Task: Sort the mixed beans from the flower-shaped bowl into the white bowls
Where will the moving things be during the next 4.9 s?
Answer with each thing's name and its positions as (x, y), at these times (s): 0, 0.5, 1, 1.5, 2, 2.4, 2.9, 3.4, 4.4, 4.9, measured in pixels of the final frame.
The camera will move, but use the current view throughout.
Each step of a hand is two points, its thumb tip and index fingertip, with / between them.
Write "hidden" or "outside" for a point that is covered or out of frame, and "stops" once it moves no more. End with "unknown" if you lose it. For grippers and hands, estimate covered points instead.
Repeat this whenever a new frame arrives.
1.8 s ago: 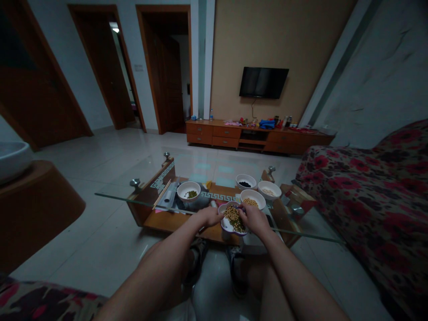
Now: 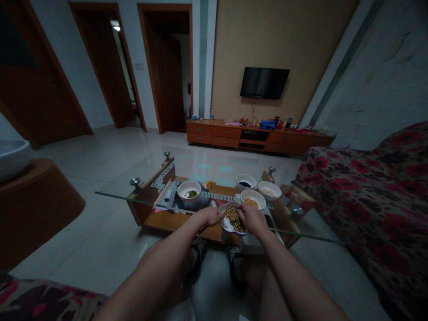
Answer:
purple tweezers: (244, 208) (245, 207) (256, 202) (240, 211) (240, 210) (240, 210) (241, 210) (255, 201) hidden hidden
right hand: (239, 210)/(239, 209) (243, 207)/(242, 205) (255, 202)/(257, 201) (239, 213)/(238, 210) (237, 212)/(235, 209) (237, 212)/(235, 209) (239, 211)/(237, 208) (254, 203)/(255, 201) (237, 214)/(234, 210) (236, 213)/(234, 210)

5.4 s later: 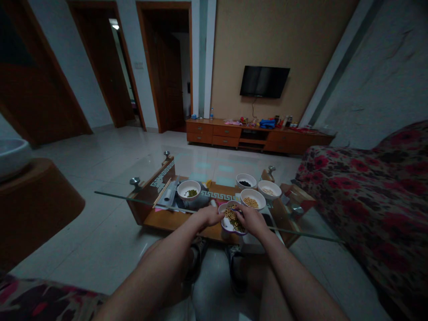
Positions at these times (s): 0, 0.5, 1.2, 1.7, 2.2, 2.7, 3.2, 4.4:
purple tweezers: hidden hidden (256, 202) (249, 207) (246, 209) (244, 209) stops
right hand: (237, 213)/(234, 210) (236, 213)/(234, 210) (253, 204)/(254, 201) (247, 208)/(247, 207) (244, 211)/(245, 211) stops

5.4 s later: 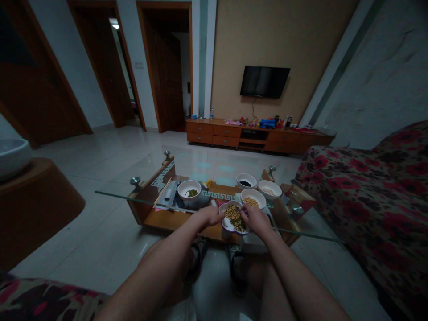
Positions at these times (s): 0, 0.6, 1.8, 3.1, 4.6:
purple tweezers: (243, 210) (252, 202) (243, 208) (247, 206) (235, 217)
right hand: (243, 212)/(242, 212) (250, 203)/(251, 201) (243, 211)/(242, 210) (244, 206)/(244, 204) (237, 219)/(234, 219)

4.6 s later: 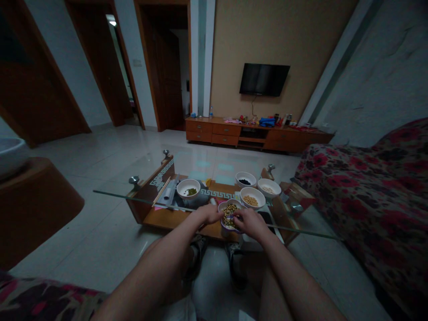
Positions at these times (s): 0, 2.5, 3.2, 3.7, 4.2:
flower-shaped bowl of mixed beans: (231, 216) (222, 200) (218, 197) (223, 198) (223, 198)
white bowl of green beans: (189, 190) (189, 190) (189, 190) (190, 188) (214, 189)
purple tweezers: (235, 216) (230, 198) (228, 196) (255, 190) (260, 210)
left hand: (224, 213)/(218, 214) (185, 192)/(188, 195) (185, 192)/(186, 193) (186, 190)/(185, 190) (207, 190)/(205, 189)
right hand: (236, 217)/(234, 217) (228, 204)/(231, 202) (225, 202)/(227, 199) (248, 194)/(253, 192) (259, 202)/(261, 205)

